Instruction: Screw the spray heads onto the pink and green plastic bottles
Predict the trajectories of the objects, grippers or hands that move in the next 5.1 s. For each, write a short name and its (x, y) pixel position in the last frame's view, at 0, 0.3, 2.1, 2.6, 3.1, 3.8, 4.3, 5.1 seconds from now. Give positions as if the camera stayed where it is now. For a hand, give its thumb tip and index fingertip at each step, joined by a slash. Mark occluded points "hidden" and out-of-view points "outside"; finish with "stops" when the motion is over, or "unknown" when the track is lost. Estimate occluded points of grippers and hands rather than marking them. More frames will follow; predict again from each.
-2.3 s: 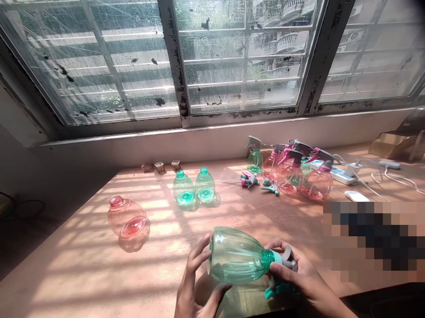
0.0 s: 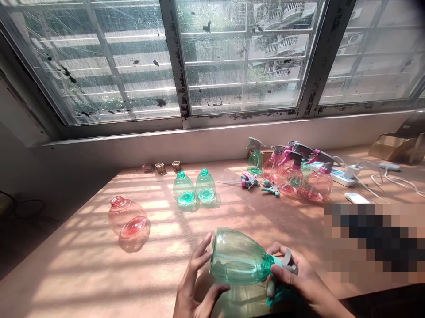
green spray bottle with trigger head: (245, 258) (245, 257) (245, 281) (288, 246) (316, 196) (312, 196) stops
green plastic bottle: (206, 187) (206, 187) (206, 187) (206, 187) (206, 187) (207, 194) (211, 226) (205, 237)
teal and grey spray head: (270, 188) (270, 188) (270, 188) (270, 188) (270, 188) (270, 188) (272, 214) (307, 251)
right hand: (271, 265)/(268, 260) (270, 266)/(268, 264) (277, 246)/(271, 254) (324, 222)/(325, 225) (316, 167)/(329, 175) (281, 180)/(282, 176) (267, 216)/(269, 205) (317, 234)/(289, 238)

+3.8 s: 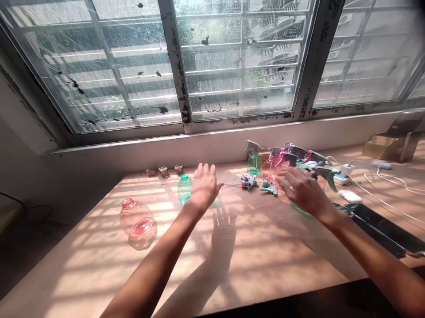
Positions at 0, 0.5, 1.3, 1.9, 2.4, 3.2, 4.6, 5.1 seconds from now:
green plastic bottle: (210, 194) (214, 224) (209, 234) (235, 248) (238, 249) (240, 250) (240, 254) (240, 255)
teal and grey spray head: (269, 188) (271, 212) (301, 242) (288, 256) (285, 242) (287, 243) (291, 250) (292, 252)
left hand: (222, 183)/(218, 171) (222, 221)/(210, 196) (204, 251)/(200, 224) (232, 270)/(222, 232) (221, 257)/(212, 235) (231, 265)/(217, 247) (244, 283)/(226, 236) (242, 283)/(221, 234)
right hand: (278, 180)/(279, 177) (266, 215)/(268, 204) (310, 228)/(286, 233) (297, 224)/(274, 235) (271, 250)/(265, 247) (269, 247)/(265, 249) (270, 261)/(269, 255) (273, 259)/(270, 254)

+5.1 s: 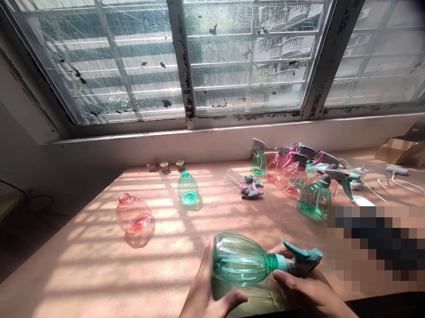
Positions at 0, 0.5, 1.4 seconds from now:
left hand: (242, 291)/(221, 235) (237, 290)/(216, 235) (240, 293)/(211, 234)

